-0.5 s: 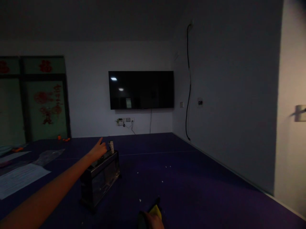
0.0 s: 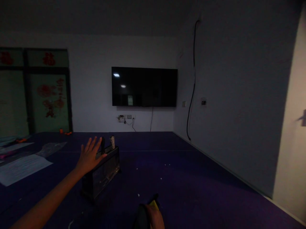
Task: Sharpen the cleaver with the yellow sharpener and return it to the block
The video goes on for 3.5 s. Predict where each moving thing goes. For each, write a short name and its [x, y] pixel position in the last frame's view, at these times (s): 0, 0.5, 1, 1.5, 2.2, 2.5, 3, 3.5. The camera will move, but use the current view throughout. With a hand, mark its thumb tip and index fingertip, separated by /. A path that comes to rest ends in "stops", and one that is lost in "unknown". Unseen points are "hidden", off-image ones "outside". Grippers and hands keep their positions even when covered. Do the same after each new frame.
dark translucent knife block: [102, 173] [101, 172] [102, 171] [103, 170] [138, 172] [152, 177] [180, 168] [186, 172]
yellow and dark gray cloth: [150, 211] [146, 218] [149, 212] [150, 204] stops
left hand: [103, 153]/[100, 140] [97, 163]/[79, 161] [96, 163]/[82, 162] [96, 162]/[82, 161] [120, 161]/[117, 149] [133, 167]/[131, 152] [125, 158]/[122, 149] [125, 158]/[128, 159]
right hand: [142, 216]/[137, 211] [156, 204]/[151, 199] [163, 195]/[159, 195] [162, 195]/[158, 194] [162, 164]/[165, 150] [172, 167]/[173, 153] [183, 164]/[199, 159] [188, 165]/[206, 165]

